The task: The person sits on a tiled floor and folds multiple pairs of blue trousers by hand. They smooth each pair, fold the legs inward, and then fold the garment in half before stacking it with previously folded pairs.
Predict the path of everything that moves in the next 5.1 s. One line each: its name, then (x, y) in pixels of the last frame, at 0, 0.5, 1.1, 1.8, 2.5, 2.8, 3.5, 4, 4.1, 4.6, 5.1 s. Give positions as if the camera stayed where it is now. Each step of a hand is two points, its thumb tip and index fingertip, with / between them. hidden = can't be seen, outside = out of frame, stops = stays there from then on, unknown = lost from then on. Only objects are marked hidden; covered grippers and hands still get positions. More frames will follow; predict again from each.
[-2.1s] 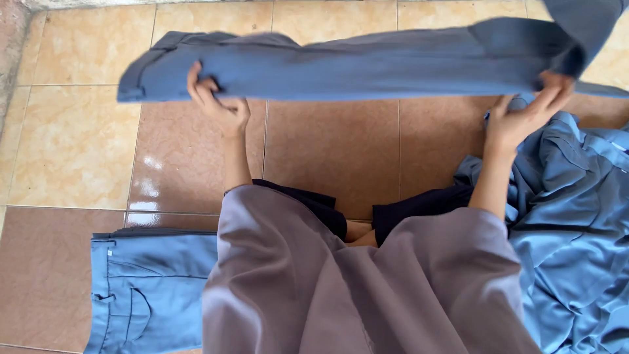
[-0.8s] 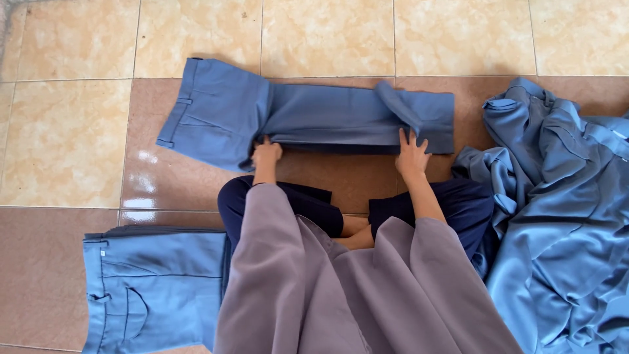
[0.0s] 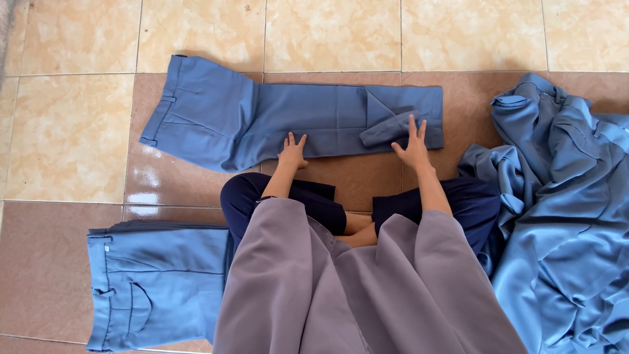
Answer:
blue trousers: (290, 118) (284, 119) (285, 118) (284, 120) (298, 118) (299, 120) (299, 123) (283, 121) (281, 120) (265, 118) (268, 118)
left hand: (306, 163)/(304, 136) (289, 150)/(282, 132) (296, 155)/(286, 132) (296, 156)/(287, 133) (311, 162)/(308, 140) (315, 158)/(316, 157) (340, 167)/(341, 157) (341, 144)/(339, 152) (340, 152)/(339, 155) (277, 134)/(270, 122) (294, 142)/(274, 137)
right hand: (393, 144)/(411, 117) (395, 138)/(400, 142) (413, 144)/(431, 142) (425, 136)/(434, 132) (462, 129)/(472, 136) (453, 139)/(458, 149) (440, 121)/(444, 116) (351, 166)/(344, 152) (344, 166)/(338, 154) (380, 144)/(384, 133) (365, 155)/(374, 144)

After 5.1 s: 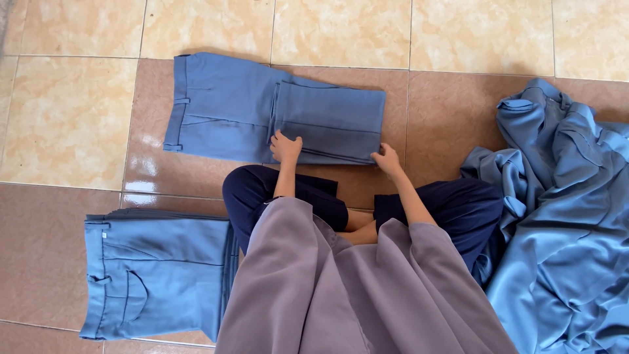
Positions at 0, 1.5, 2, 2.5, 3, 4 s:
blue trousers: (273, 112) (308, 116) (308, 117) (330, 118) (337, 116) (369, 125)
left hand: (298, 138)/(279, 132) (313, 140)/(310, 140) (308, 147)/(303, 135) (319, 146)/(316, 133) (315, 147)/(299, 130) (309, 140)/(303, 133)
right hand: (369, 154)/(378, 143) (406, 159)/(406, 154) (411, 148)/(421, 146) (444, 139)/(448, 149) (438, 138)/(436, 141) (378, 141)/(372, 127)

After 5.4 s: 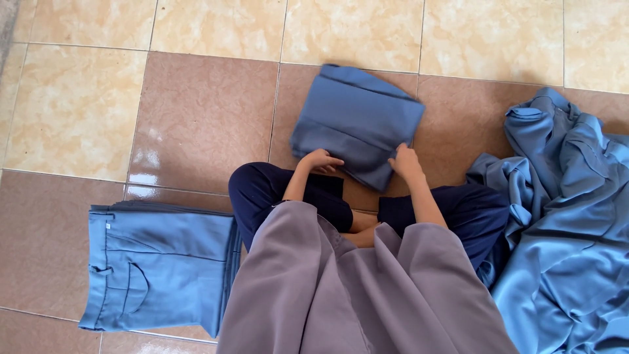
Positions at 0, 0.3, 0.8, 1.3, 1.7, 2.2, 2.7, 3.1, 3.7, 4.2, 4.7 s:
blue trousers: (357, 124) (363, 114) (365, 114) (366, 112) (365, 113) (365, 114) (364, 117) (364, 117) (365, 121) (366, 121) (434, 86)
left hand: (345, 164)/(333, 163) (320, 136)/(302, 115) (328, 145)/(309, 137) (332, 146)/(316, 132) (329, 147)/(310, 130) (330, 142)/(314, 132) (333, 152)/(319, 143) (334, 149)/(322, 146) (328, 142)/(310, 121) (358, 181)/(350, 140) (377, 172)/(375, 155)
right hand: (389, 160)/(398, 151) (371, 152)/(371, 145) (380, 156)/(393, 156) (377, 151)/(388, 143) (377, 156)/(384, 147) (376, 149)/(396, 148) (380, 165)/(392, 153) (379, 157)/(389, 150) (394, 146)/(419, 147) (390, 142)/(407, 131) (366, 113)/(369, 96)

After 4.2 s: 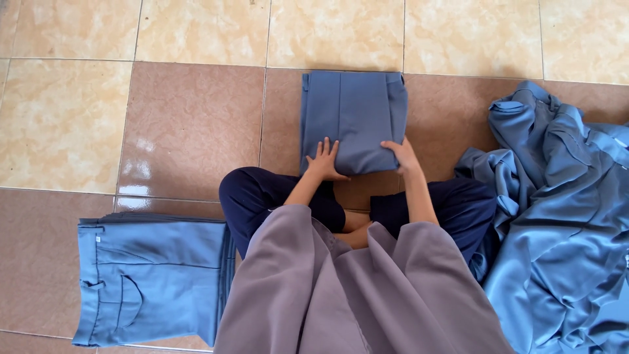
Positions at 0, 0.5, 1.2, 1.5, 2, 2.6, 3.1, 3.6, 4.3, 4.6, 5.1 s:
blue trousers: (353, 122) (417, 84) (359, 120) (356, 117) (351, 115) (354, 125) (352, 122) (353, 131) (356, 132) (356, 134) (362, 133)
left hand: (348, 182)/(338, 141) (367, 172)/(364, 155) (314, 146)/(301, 141) (313, 141)/(301, 136) (313, 141)/(301, 136) (306, 133)/(300, 130) (313, 141)/(296, 131) (321, 131)/(309, 133) (315, 135)/(305, 138) (317, 135)/(306, 134) (321, 118)/(315, 121)
right hand: (377, 141)/(394, 130) (352, 114)/(354, 97) (383, 150)/(397, 139) (391, 145)/(403, 140) (386, 143)/(398, 138) (396, 148)/(403, 144) (386, 143)/(402, 135) (386, 136)/(394, 136) (388, 136)/(396, 143) (387, 137)/(400, 144) (400, 123)/(408, 126)

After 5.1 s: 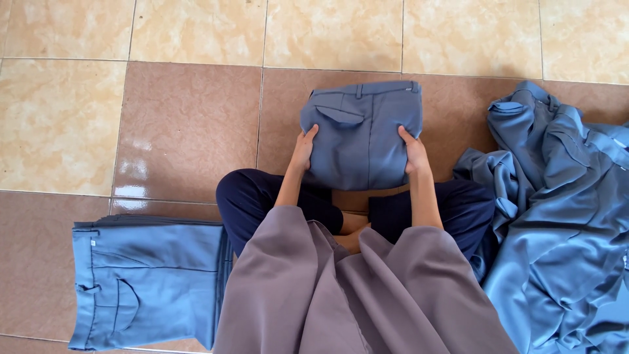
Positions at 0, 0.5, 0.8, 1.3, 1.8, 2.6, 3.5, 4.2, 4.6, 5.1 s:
blue trousers: (361, 136) (355, 118) (318, 120) (182, 193) (93, 312) (135, 305) (134, 303) (127, 305) stops
left hand: (319, 121)/(313, 124) (298, 117)/(300, 117) (254, 134)/(261, 131) (135, 237)/(148, 234) outside (139, 340)/(151, 338) (147, 325)/(155, 329) (207, 219)/(178, 211) unknown
right hand: (399, 126)/(407, 129) (407, 118)/(411, 114) (380, 116)/(386, 108) (244, 154)/(254, 132) (133, 243)/(135, 218) (179, 246)/(170, 226) (170, 252)/(156, 234) (228, 212)/(223, 186) (252, 205)/(252, 178) unknown

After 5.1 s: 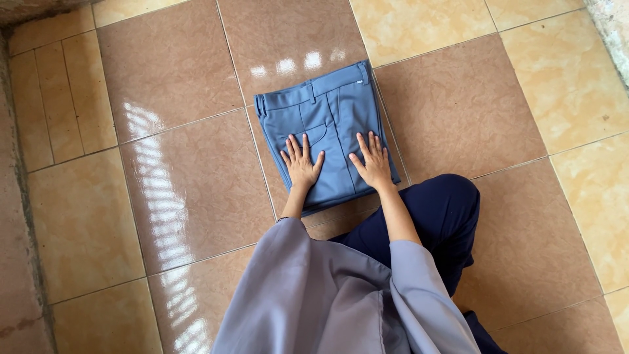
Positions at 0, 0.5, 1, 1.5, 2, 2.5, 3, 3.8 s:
blue trousers: hidden hidden hidden (602, 327) (602, 327) (602, 327) (590, 331) (585, 304)

